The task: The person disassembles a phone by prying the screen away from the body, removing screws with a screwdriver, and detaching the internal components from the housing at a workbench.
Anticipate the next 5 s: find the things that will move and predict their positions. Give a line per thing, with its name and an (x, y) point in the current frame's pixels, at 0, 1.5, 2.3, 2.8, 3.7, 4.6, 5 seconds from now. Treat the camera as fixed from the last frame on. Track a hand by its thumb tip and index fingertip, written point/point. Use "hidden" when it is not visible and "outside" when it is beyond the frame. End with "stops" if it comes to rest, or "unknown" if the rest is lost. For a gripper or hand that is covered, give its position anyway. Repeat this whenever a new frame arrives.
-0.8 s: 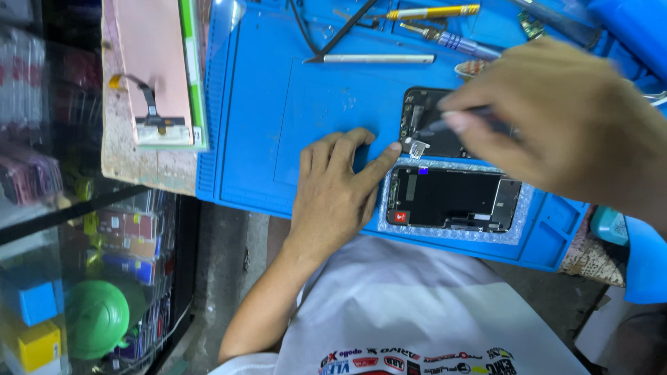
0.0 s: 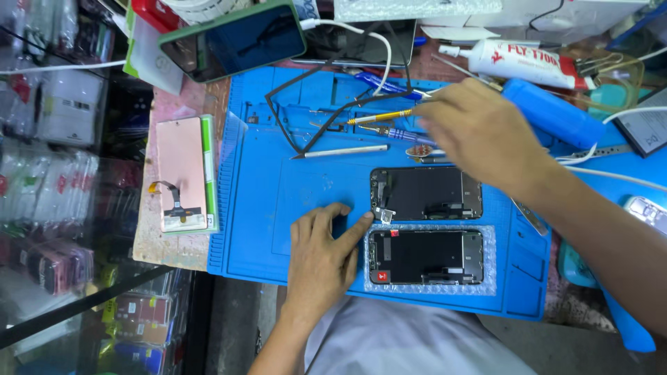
yellow screwdriver: (384, 117) (387, 195) stops
right hand: (425, 128)/(423, 115) (386, 209)/(393, 196) (385, 211)/(391, 199) (387, 212)/(393, 199) (384, 212)/(389, 203) (380, 216)/(381, 199) (379, 213)/(385, 195)

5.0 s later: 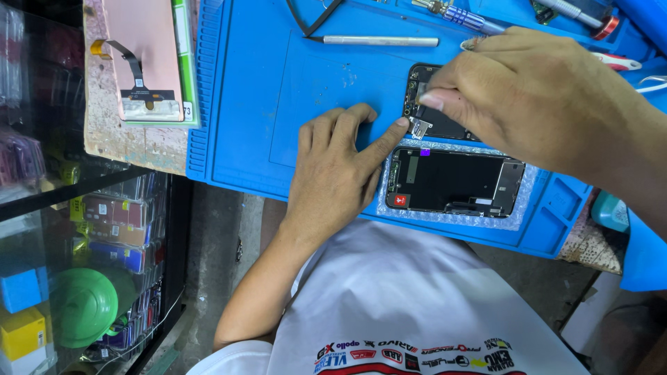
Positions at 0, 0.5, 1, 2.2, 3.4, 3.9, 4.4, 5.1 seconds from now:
yellow screwdriver: (429, 98) (427, 98) (425, 97) (476, 62) outside stops
left hand: (381, 163)/(405, 121) (379, 160)/(407, 121) (382, 161)/(406, 121) (377, 160)/(402, 118) (442, 128)/(498, 13) (242, 153)/(187, 110) (174, 96)/(5, 46) (197, 104)/(20, 75)
right hand: (428, 118)/(441, 93) (432, 124)/(427, 93) (430, 117)/(420, 83) (482, 71)/(490, 53) (659, 216)/outside unknown

